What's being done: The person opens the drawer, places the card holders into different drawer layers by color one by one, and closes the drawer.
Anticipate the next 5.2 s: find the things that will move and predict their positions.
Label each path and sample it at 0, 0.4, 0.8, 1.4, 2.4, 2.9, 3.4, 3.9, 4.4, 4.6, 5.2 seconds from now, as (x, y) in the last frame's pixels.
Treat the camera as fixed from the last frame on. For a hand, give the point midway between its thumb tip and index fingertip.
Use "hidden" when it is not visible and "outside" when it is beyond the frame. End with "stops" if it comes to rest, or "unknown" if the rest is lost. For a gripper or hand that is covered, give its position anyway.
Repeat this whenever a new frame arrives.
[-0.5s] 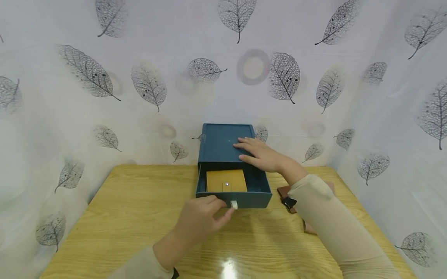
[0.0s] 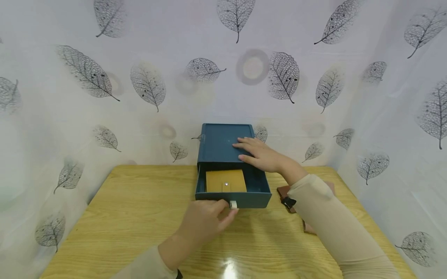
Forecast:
blue plastic drawer with white pull tab: (234, 190) (233, 189) (233, 188) (232, 183) (232, 177) (231, 174) (231, 172) stops
left hand: (231, 214) (232, 213) (232, 211) (232, 203) (230, 190) (230, 186) (230, 183) (230, 181) (230, 179) unknown

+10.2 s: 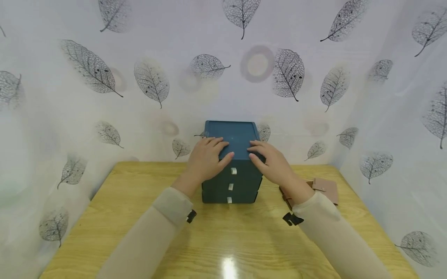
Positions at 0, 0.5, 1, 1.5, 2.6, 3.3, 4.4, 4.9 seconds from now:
right hand: (247, 153) (253, 160) (258, 167) (257, 177) (242, 190) (235, 190) (231, 192) (229, 191)

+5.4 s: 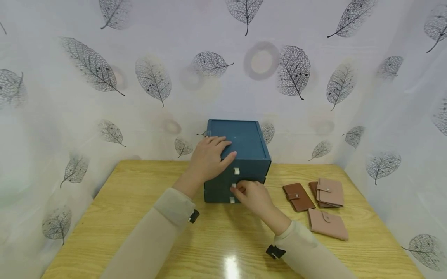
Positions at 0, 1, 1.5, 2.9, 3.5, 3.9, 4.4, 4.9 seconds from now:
blue plastic drawer with white pull tab: (234, 185) (233, 186) (234, 187) (235, 192) (236, 194) (236, 196) (236, 198) (236, 200)
right hand: (232, 192) (232, 194) (232, 197) (234, 208) (235, 213) (235, 218) (235, 221) (235, 224)

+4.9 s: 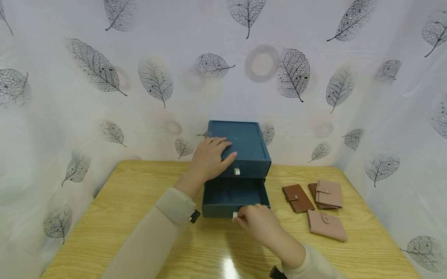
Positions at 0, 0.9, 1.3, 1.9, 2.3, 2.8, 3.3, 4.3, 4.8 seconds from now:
right hand: (235, 224) (242, 223) (253, 221) (272, 217) (280, 212) (282, 199) (287, 189) (290, 190) (291, 191)

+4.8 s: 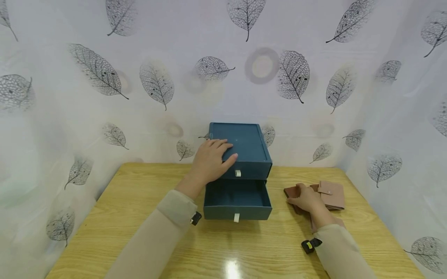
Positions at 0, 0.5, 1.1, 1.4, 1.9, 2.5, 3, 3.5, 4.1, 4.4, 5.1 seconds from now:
brown leather card holder: (296, 198) (296, 198) (296, 198) (296, 198) (296, 194) (296, 190) (297, 184) (298, 179) (300, 172) (299, 170) (289, 169)
right hand: (293, 192) (292, 193) (293, 193) (292, 192) (293, 189) (293, 183) (294, 177) (296, 172) (298, 164) (296, 162) (287, 163)

